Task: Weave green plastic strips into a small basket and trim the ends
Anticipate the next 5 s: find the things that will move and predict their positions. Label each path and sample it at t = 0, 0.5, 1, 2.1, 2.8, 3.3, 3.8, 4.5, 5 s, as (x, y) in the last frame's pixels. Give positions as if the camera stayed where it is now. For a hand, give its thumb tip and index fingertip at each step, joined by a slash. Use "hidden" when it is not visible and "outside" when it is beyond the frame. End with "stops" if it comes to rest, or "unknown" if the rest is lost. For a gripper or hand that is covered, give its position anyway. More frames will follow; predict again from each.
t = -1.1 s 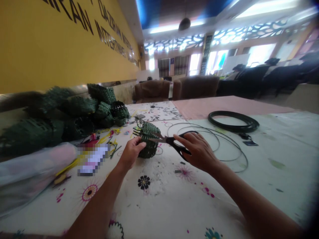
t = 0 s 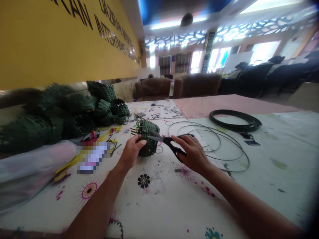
left hand: (147, 141)/(147, 139) (146, 140)/(146, 138) (147, 140)/(146, 137) (147, 140)/(144, 137) (147, 139)/(145, 135) (144, 137)/(143, 139) (139, 135)/(138, 140) stops
right hand: (179, 149)/(171, 137) (172, 152)/(167, 140) (171, 154)/(167, 141) (181, 148)/(172, 136) (183, 148)/(173, 136) (183, 147)/(173, 136) (186, 147)/(174, 136) (182, 150)/(171, 138) (183, 148)/(172, 138)

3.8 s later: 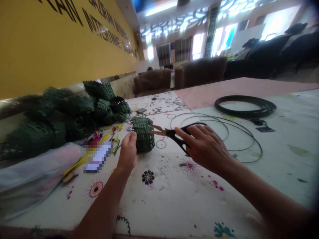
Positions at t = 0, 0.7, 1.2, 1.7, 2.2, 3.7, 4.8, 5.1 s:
small green woven basket with loose strip ends: (143, 135) (149, 135) (146, 136) (147, 136) stops
black-handled scissors: (172, 134) (173, 139) hidden (175, 139) (171, 142) (174, 144) (174, 139) hidden
left hand: (138, 132)/(139, 137) (140, 133)/(138, 135) (139, 133)/(138, 135) (139, 133)/(139, 134) (141, 133)/(140, 134) (145, 138)/(144, 135) (148, 139)/(147, 133) (145, 137)/(144, 136)
right hand: (188, 141)/(175, 130) (185, 144)/(172, 133) (186, 143)/(173, 132) (184, 141)/(172, 132) (178, 146)/(170, 136) (174, 151)/(167, 140) (184, 143)/(172, 132) (185, 141)/(173, 132)

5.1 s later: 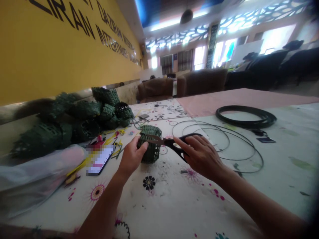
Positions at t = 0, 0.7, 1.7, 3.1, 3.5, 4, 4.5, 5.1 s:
small green woven basket with loose strip ends: (150, 143) (150, 141) (162, 141) (165, 135) (160, 134) (172, 139) (173, 142) (172, 146)
black-handled scissors: (169, 143) (191, 139) (209, 145) stops
left hand: (148, 142)/(147, 141) (151, 146)/(150, 139) (159, 154)/(159, 152) (156, 144)/(155, 141) (152, 145)/(151, 140) (160, 149)/(159, 143) (154, 146)/(154, 147) (156, 151)/(153, 152)
right hand: (186, 147)/(175, 138) (196, 146)/(192, 136) (185, 147)/(183, 141) (179, 149)/(179, 150) (179, 149)/(180, 140) (180, 146)/(189, 125) (179, 148)/(185, 127) (177, 151)/(182, 129)

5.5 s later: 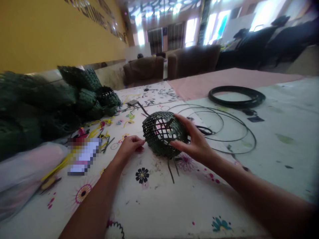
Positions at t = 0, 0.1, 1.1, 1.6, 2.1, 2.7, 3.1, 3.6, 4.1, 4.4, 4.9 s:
small green woven basket with loose strip ends: (164, 134) (165, 135) (166, 132) (166, 133) (166, 133) (165, 133) (166, 133) (166, 133) (170, 132) (170, 131) (164, 129)
left hand: (147, 141)/(142, 143) (147, 141)/(142, 143) (147, 142)/(141, 143) (147, 141)/(141, 142) (147, 142)/(143, 144) (147, 143)/(144, 145) (147, 141)/(144, 145) (152, 142)/(148, 144) (149, 140)/(144, 139) (145, 140)/(142, 141) (138, 132)/(138, 134)
right hand: (170, 142)/(173, 115) (170, 142)/(173, 115) (172, 139)/(175, 114) (172, 140)/(174, 114) (171, 141)/(174, 115) (171, 142)/(174, 116) (171, 142)/(174, 116) (172, 142)/(174, 117) (173, 138)/(177, 114) (174, 136)/(178, 114) (179, 126)/(176, 115)

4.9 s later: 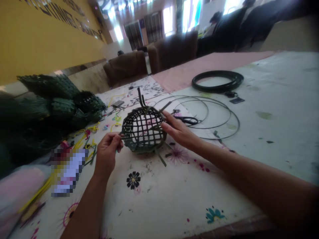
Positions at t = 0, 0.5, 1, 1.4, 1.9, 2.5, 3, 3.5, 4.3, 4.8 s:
small green woven basket with loose strip ends: (144, 129) (132, 133) (129, 134) (127, 136) (128, 136) (111, 144) (111, 144) (111, 144) (126, 138) (129, 136)
black-handled scissors: (186, 120) (174, 123) (170, 123) (169, 123) (171, 114) (145, 135) (139, 136) (151, 136) (148, 152) (150, 156)
left hand: (121, 136)/(122, 138) (123, 138)/(124, 138) (124, 137)/(125, 136) (128, 140)/(128, 143) (126, 138)/(128, 143) (151, 155)/(156, 150) (146, 150)/(148, 151) (120, 142)/(118, 139) (127, 138)/(129, 139) (134, 141)/(137, 146)
right hand: (161, 123)/(158, 110) (179, 123)/(177, 116) (178, 122)/(176, 116) (170, 133)/(174, 120) (180, 115)/(176, 107) (158, 140)/(154, 134) (152, 150)/(144, 129) (148, 150)/(151, 140) (144, 167)/(149, 155) (144, 171)/(148, 155)

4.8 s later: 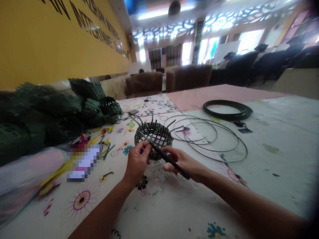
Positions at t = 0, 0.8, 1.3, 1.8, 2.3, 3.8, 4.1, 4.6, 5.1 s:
small green woven basket with loose strip ends: (154, 139) (156, 138) (151, 140) (158, 144) (164, 148) (179, 147) (177, 147) (172, 146) (170, 145)
black-handled scissors: (166, 158) (171, 153) (184, 133) (185, 134) (203, 138) (203, 138) (203, 138) (203, 138) hidden
left hand: (152, 145)/(152, 150) (146, 142)/(147, 144) (133, 138)/(132, 141) (134, 138)/(131, 143) (140, 139)/(139, 142) (152, 146)/(147, 147) stops
right hand: (160, 169)/(161, 159) (164, 161)/(164, 150) (184, 138)/(186, 131) (184, 136)/(187, 136) (185, 135)/(174, 124) (179, 134)/(176, 126) (178, 134)/(175, 126) stops

